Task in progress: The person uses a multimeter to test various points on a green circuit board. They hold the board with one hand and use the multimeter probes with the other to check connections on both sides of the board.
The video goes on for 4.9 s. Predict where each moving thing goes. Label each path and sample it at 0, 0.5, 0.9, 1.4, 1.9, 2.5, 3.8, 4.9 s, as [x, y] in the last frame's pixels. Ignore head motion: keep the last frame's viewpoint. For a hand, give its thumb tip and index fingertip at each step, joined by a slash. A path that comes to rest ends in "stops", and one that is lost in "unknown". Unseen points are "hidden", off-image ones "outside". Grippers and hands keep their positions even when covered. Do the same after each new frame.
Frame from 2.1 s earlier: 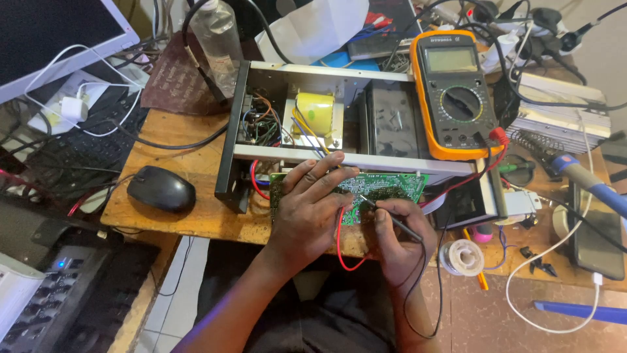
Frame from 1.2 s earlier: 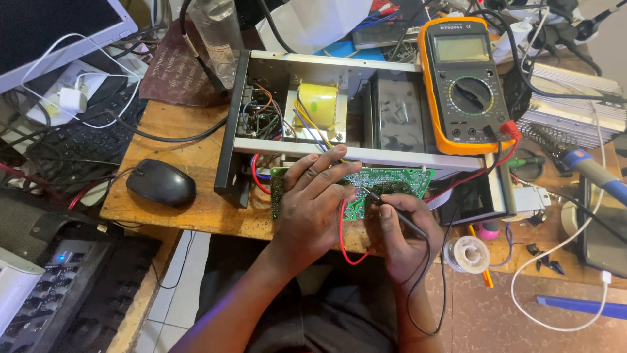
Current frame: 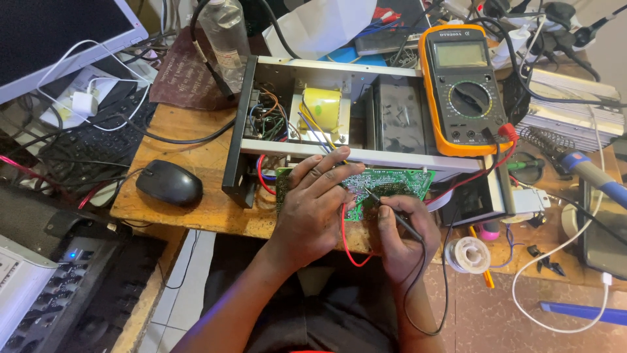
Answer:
black multimeter probe: [399, 218] [398, 218] [396, 218] [393, 217] [395, 217] [393, 217] [425, 220] [447, 215]
right hand: [385, 204]/[387, 200] [384, 204]/[386, 200] [378, 207]/[380, 202] [375, 207]/[379, 201] [378, 207]/[380, 201] [377, 205]/[379, 200] [412, 213]/[413, 209] [436, 199]/[439, 200]

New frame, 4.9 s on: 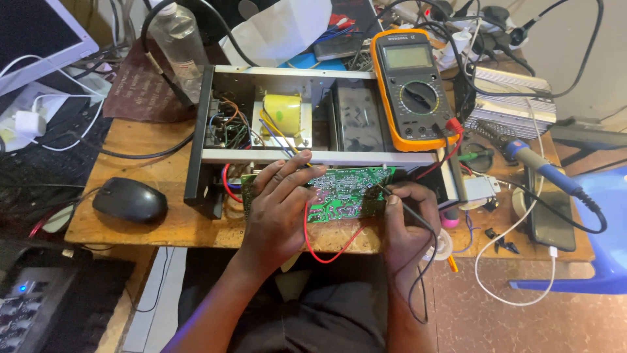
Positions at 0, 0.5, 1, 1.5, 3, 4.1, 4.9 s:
multimeter probe with red lead: [309, 200] [308, 201] [310, 200] [311, 199] [366, 196] stops
left hand: [324, 194]/[320, 197] [325, 194]/[321, 197] [326, 193]/[321, 198] [326, 194]/[320, 199] [378, 188]/[375, 186] stops

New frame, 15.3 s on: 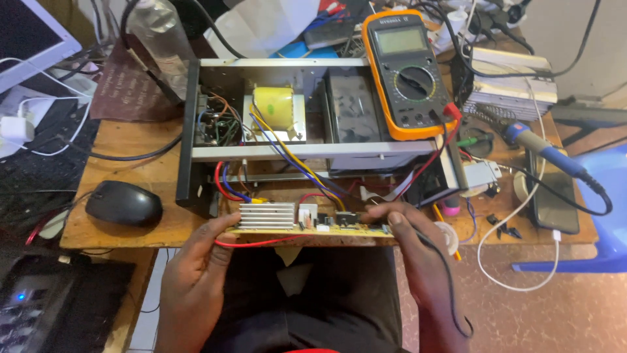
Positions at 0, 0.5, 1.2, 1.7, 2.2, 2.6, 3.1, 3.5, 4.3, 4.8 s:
green and yellow circuit board: [312, 226] [309, 217] stops
black multimeter probe: [413, 230] [377, 228] [381, 243] [366, 247] [377, 249] [373, 232] [352, 242] [355, 240] [355, 241] [362, 231]
multimeter probe with red lead: [218, 241] [228, 249] [314, 310] [308, 286] [318, 260] [304, 237] stops
left hand: [230, 238]/[239, 217] [239, 243]/[256, 237] [304, 317]/[327, 294] [311, 286]/[318, 278] [315, 262]/[330, 249] [310, 228]/[311, 235] [316, 236]/[300, 243] [315, 238]/[297, 245] [313, 230]/[300, 243] [309, 224]/[307, 243]
right hand: [393, 214]/[371, 215] [361, 221]/[353, 226] [369, 241]/[355, 223] [357, 247]/[348, 233] [363, 240]/[348, 224] [354, 231]/[348, 218] [334, 241]/[336, 236] [336, 242]/[337, 236] [335, 244]/[338, 239] [341, 230]/[346, 227]

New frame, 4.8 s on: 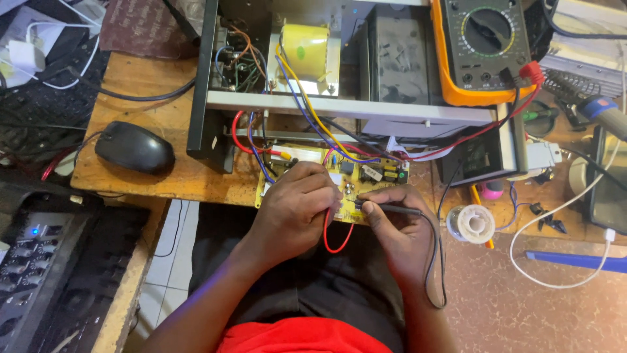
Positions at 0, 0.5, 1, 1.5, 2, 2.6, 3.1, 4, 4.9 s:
black multimeter probe: [392, 208] [379, 213] [383, 184] [375, 179] [378, 181] [382, 183] [383, 182] [407, 192] [399, 216]
multimeter probe with red lead: [328, 207] [330, 208] [333, 209] [332, 211] [336, 210] [339, 210] [340, 207] [343, 189] [358, 188]
left hand: [335, 194]/[332, 214] [344, 191]/[333, 211] [339, 189]/[334, 205] [338, 190]/[335, 203] [342, 190]/[334, 203] [344, 193]/[338, 207] [347, 195]/[343, 209] [345, 179]/[352, 188] [359, 182]/[352, 194]
right hand: [368, 204]/[374, 201] [358, 201]/[368, 201] [358, 180]/[369, 175] [351, 181]/[360, 174] [355, 177]/[368, 171] [356, 176]/[367, 173] [358, 181]/[367, 178] [384, 184]/[385, 179] [383, 208]/[388, 202]

